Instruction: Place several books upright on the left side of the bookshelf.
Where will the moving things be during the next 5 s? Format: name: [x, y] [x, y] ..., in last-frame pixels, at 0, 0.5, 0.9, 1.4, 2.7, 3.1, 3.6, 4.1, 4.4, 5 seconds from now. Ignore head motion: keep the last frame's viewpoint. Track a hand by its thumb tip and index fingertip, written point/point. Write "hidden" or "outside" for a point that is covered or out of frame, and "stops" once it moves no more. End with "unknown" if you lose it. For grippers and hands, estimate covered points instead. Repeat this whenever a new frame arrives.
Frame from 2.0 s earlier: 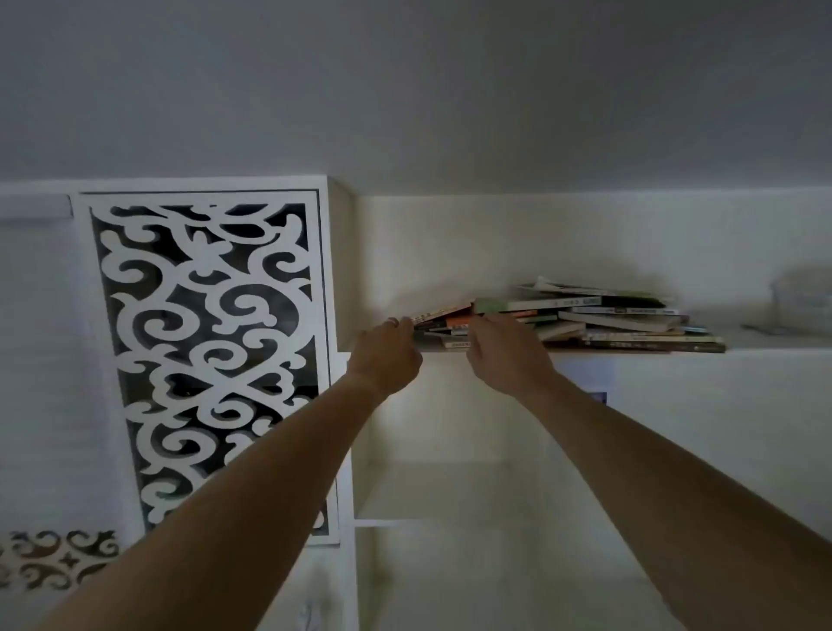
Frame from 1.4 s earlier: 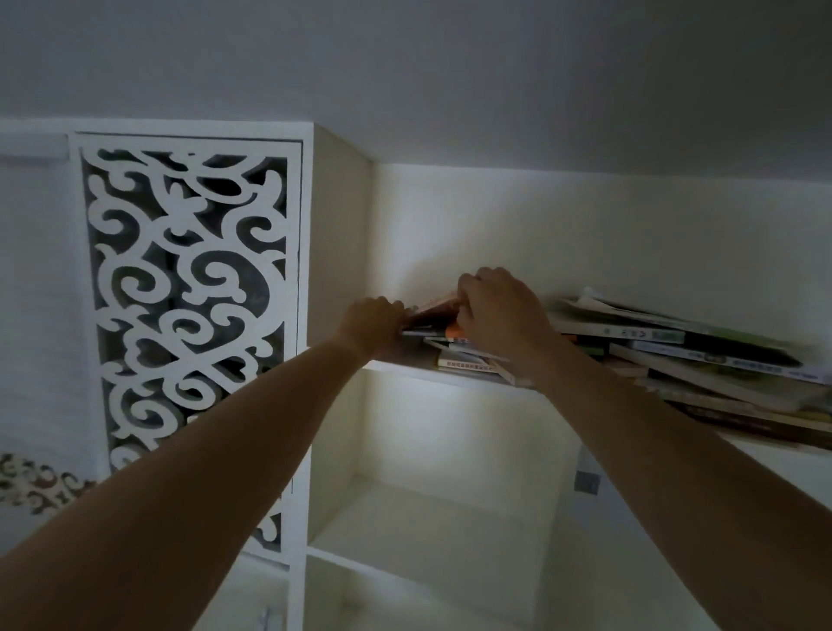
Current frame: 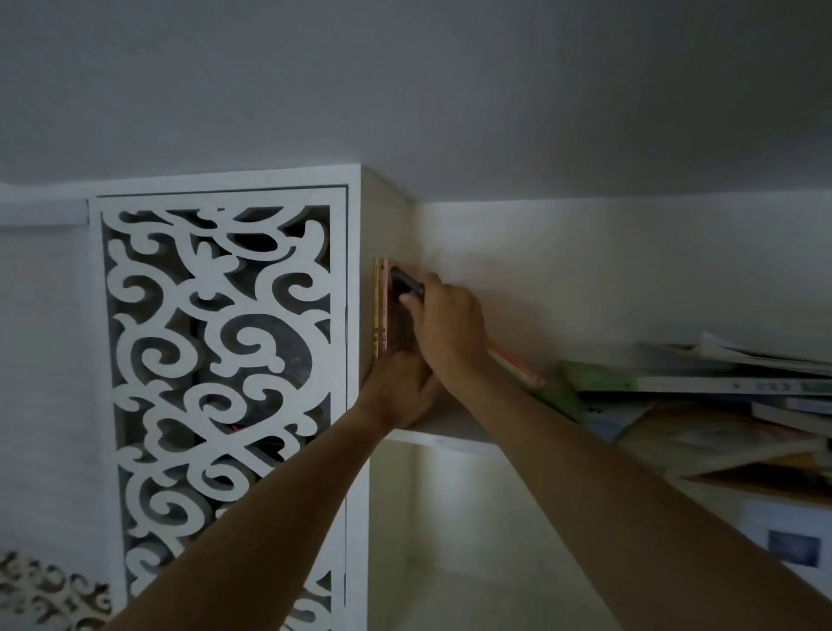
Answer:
thin peach and yellow books: [382, 319] [382, 321] [379, 319] [376, 317] [379, 286] stops
orange-black book with thin green book: [494, 351] [470, 335] [435, 321] [415, 296] [428, 318] [409, 306] [391, 292] [396, 301] stops
green and white book: [702, 383] [702, 383] [702, 383] [702, 383] [674, 367] [461, 298] [414, 309] [418, 313] [413, 310] [433, 293]
blue and white booklet: [611, 419] [611, 419] [611, 419] [611, 419] [611, 419] [611, 419] [611, 419] [463, 406] [497, 285] [430, 315]
left hand: [446, 357]/[442, 369] [446, 297]/[454, 301] [420, 288]/[411, 275] [411, 304]/[405, 271] [431, 347]/[415, 296] [429, 344]/[425, 307] [429, 343]/[397, 289] [421, 344]/[426, 306] [430, 344]/[427, 309] [419, 339]/[397, 289]
right hand: [402, 294]/[417, 290] [437, 294]/[431, 294] [411, 359]/[422, 295] [409, 410]/[406, 371] [619, 362]/[603, 342] [467, 270]/[474, 272] [401, 317]/[410, 292] [467, 394]/[476, 381] [517, 267]/[515, 276] [412, 395]/[428, 316]

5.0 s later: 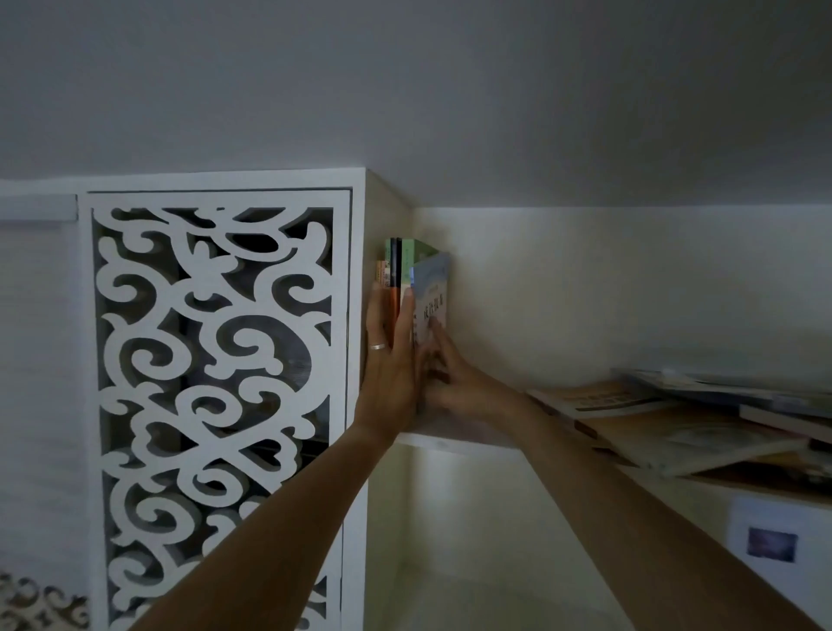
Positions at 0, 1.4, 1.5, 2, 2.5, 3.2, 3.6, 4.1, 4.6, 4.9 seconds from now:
blue and white booklet: [430, 319] [440, 321] [443, 323] [431, 296] [434, 292] hidden hidden hidden hidden hidden
green booklet and magazine bundle: [728, 385] [774, 371] [768, 373] [523, 300] [501, 313] [444, 295] [441, 303] [446, 308] stops
orange and white book: [663, 427] [663, 427] [663, 427] [663, 427] [663, 427] [663, 427] [663, 427] [660, 427] [625, 361] [510, 305]
left hand: [420, 342]/[400, 292] [437, 372]/[436, 354] [437, 371]/[438, 352] [468, 338]/[474, 321] [464, 327]/[466, 308] [434, 349]/[423, 302] [438, 367]/[409, 319] [438, 377]/[440, 344] [459, 362]/[449, 342] [453, 356]/[457, 337]
right hand: [413, 398]/[429, 319] [736, 370]/[741, 353] [758, 381]/[751, 364] [535, 268]/[540, 280] [485, 300]/[490, 302] [439, 306]/[422, 304] [425, 333]/[431, 305] [512, 388]/[536, 379] [585, 354]/[599, 356] [498, 319]/[497, 302]

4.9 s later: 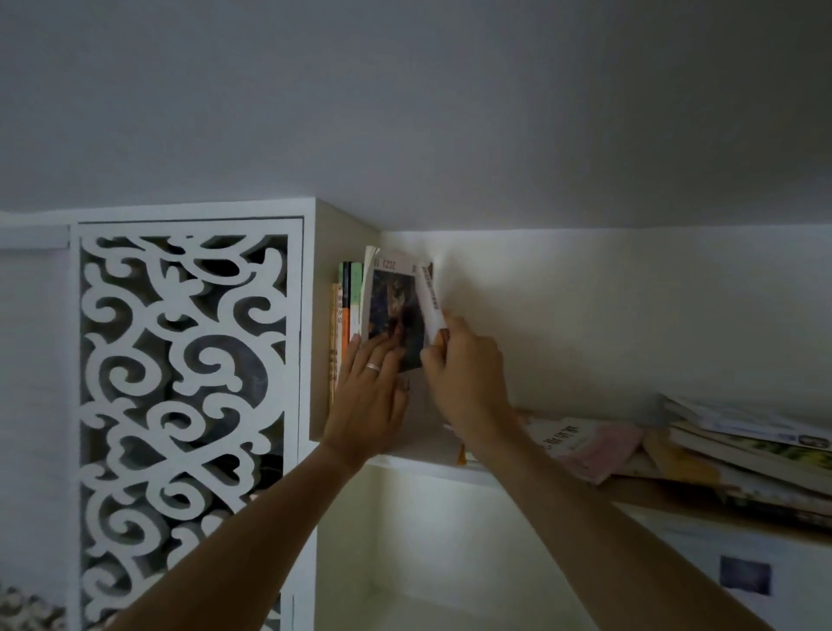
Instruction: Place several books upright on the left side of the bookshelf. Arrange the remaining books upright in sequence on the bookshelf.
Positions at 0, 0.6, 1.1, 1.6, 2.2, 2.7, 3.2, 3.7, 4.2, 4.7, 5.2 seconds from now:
green booklet and magazine bundle: [391, 325] [367, 294] stops
orange and white book: [435, 325] [392, 335] [397, 340] [392, 328] [376, 320] stops
pink booklet: [572, 445] [572, 445] [530, 438] [444, 334] [404, 357] [409, 364] [410, 361] [404, 357] [388, 316] hidden hidden
cream book with red title: [502, 457] [502, 457] [502, 457] [502, 457] [502, 457] [538, 449] [508, 388] [438, 348] [400, 349] [398, 339] [406, 345]
left hand: [399, 374]/[407, 355] [390, 372]/[395, 333] [399, 372]/[388, 339] [397, 368]/[392, 339] [399, 380]/[397, 351] [397, 379]/[395, 351] [397, 380]/[395, 350] [392, 368]/[383, 341] [392, 370]/[382, 329] [399, 380]/[396, 351] [396, 371]/[390, 348]
right hand: [434, 339]/[438, 323] [376, 382]/[387, 348] [527, 475]/[539, 433] [461, 329]/[454, 331] [418, 433]/[413, 409] [498, 464]/[493, 429] [519, 397]/[517, 389] [447, 318]/[447, 321] [388, 381]/[404, 324] [394, 424]/[395, 366] [587, 443]/[605, 393]

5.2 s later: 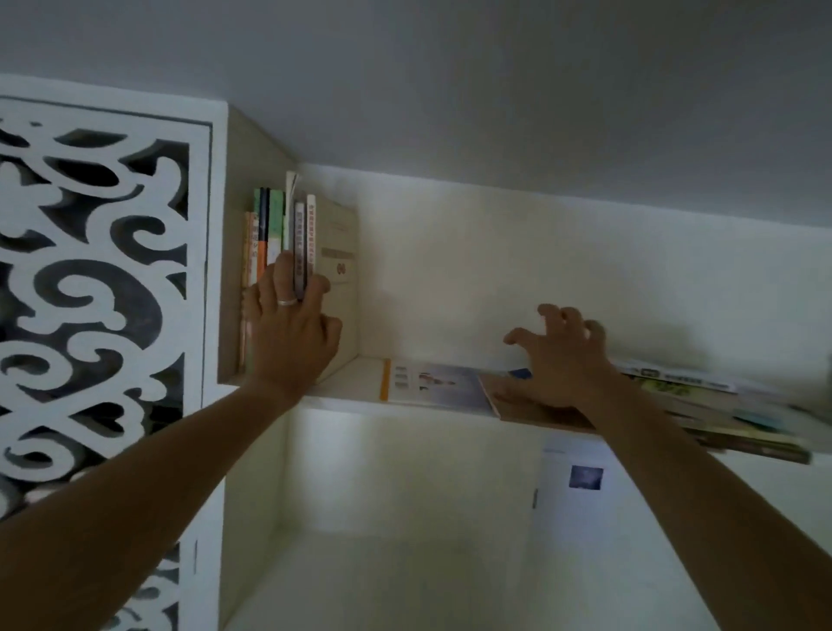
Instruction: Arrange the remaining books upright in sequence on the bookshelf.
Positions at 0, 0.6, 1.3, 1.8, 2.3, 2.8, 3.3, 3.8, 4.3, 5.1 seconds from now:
cream book with red title: [331, 286] [356, 286] [348, 277] [314, 244] [322, 259] stops
white book with black title: [670, 377] [641, 370] [499, 321] [348, 272] [343, 273] [348, 268] [352, 268] [350, 268] [346, 270] [338, 244]
salad cookbook: [682, 397] [682, 397] [682, 397] [682, 397] [682, 397] [681, 387] [604, 378] [489, 359] [444, 342] [380, 297]
left hand: [319, 313]/[313, 289] [324, 315]/[315, 291] [325, 315]/[320, 292] [328, 296]/[322, 265] [345, 306]/[338, 288] [348, 324]/[359, 303] [361, 308]/[369, 298] [408, 400]/[403, 347] [380, 308]/[363, 288] [351, 289]/[352, 276]
right hand: [495, 379]/[511, 337] [544, 375]/[576, 351] [503, 321]/[514, 320] [355, 296]/[348, 297] [361, 379]/[340, 346] [528, 371]/[577, 383] [504, 340]/[518, 345] [398, 306]/[404, 326] [423, 322]/[408, 336] [366, 310]/[372, 317]

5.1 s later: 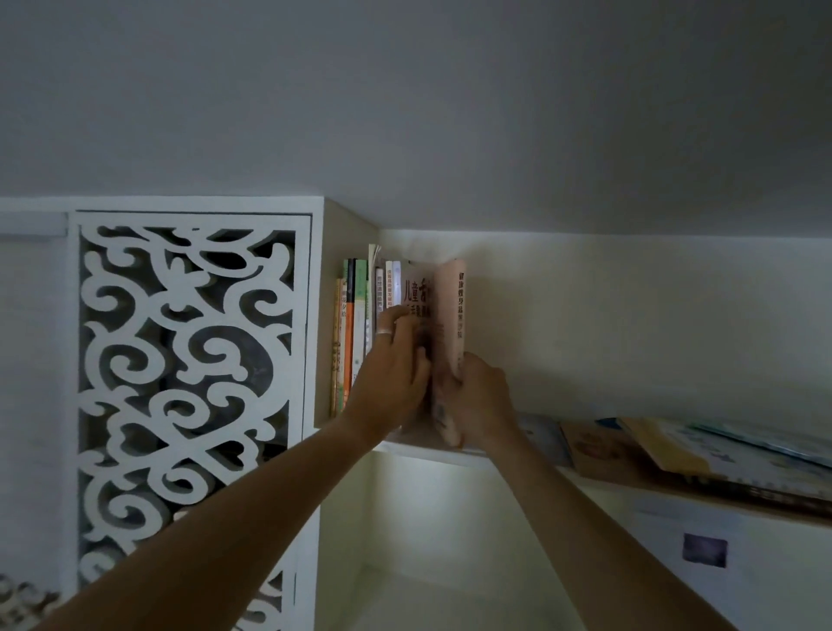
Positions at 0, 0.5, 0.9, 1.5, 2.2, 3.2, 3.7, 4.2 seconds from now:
white book with black title: [411, 306] [403, 330] stops
salad cookbook: [449, 351] [417, 333] [444, 345] [427, 327] stops
yellow and teal booklets: [728, 455] [728, 455] [728, 455] outside [686, 425] [449, 342] [438, 341] [443, 339]
blue brochure with orange edge: [539, 437] [539, 437] [539, 437] [539, 437] [539, 437] [539, 437] [539, 437] [518, 434]
left hand: [423, 343]/[425, 330] [409, 397]/[430, 356] [444, 399]/[436, 382] [625, 412]/[626, 421] [584, 382]/[557, 385] [448, 345]/[428, 298] [440, 345]/[420, 296] [450, 383]/[456, 363]
right hand: [437, 362]/[444, 367] [409, 377]/[421, 361] [490, 414]/[487, 405] [636, 412]/[662, 406] [642, 433]/[637, 419] [414, 420]/[444, 355] [414, 421]/[440, 347] [493, 469]/[490, 429]

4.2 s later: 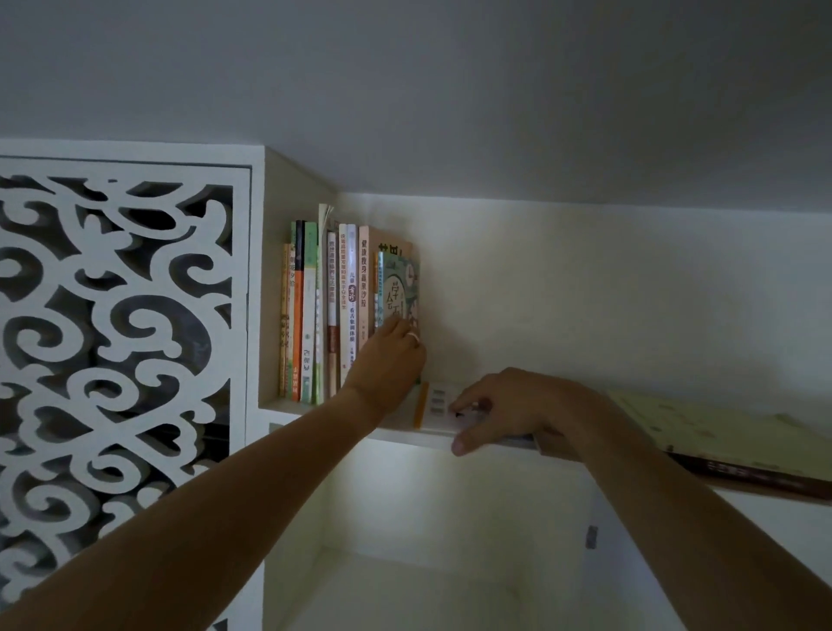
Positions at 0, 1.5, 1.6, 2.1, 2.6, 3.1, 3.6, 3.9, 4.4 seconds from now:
yellow and teal booklets: [397, 310] [378, 261] [379, 257] hidden hidden hidden hidden hidden hidden
blue brochure with orange edge: [474, 414] [429, 324] [431, 322] [394, 305] [398, 301] [407, 299] stops
brown booklet and two thick books: [715, 445] [715, 445] [715, 445] [715, 445] [715, 445] [710, 446] [614, 400] [513, 388] [485, 337]
left hand: [411, 360]/[418, 338] [438, 303]/[386, 259] [448, 298]/[403, 248] [405, 338]/[417, 313] [412, 363]/[409, 324] [496, 381]/[478, 379] [473, 325]/[491, 369] [464, 318]/[478, 342] [468, 273]/[468, 289]
right hand: [452, 450]/[452, 407] [441, 299]/[416, 313] [444, 301]/[414, 321] [392, 353]/[396, 337] [428, 420]/[444, 395] [657, 477]/[619, 385] [556, 373]/[568, 357] [443, 379]/[459, 333] [483, 349]/[508, 323]

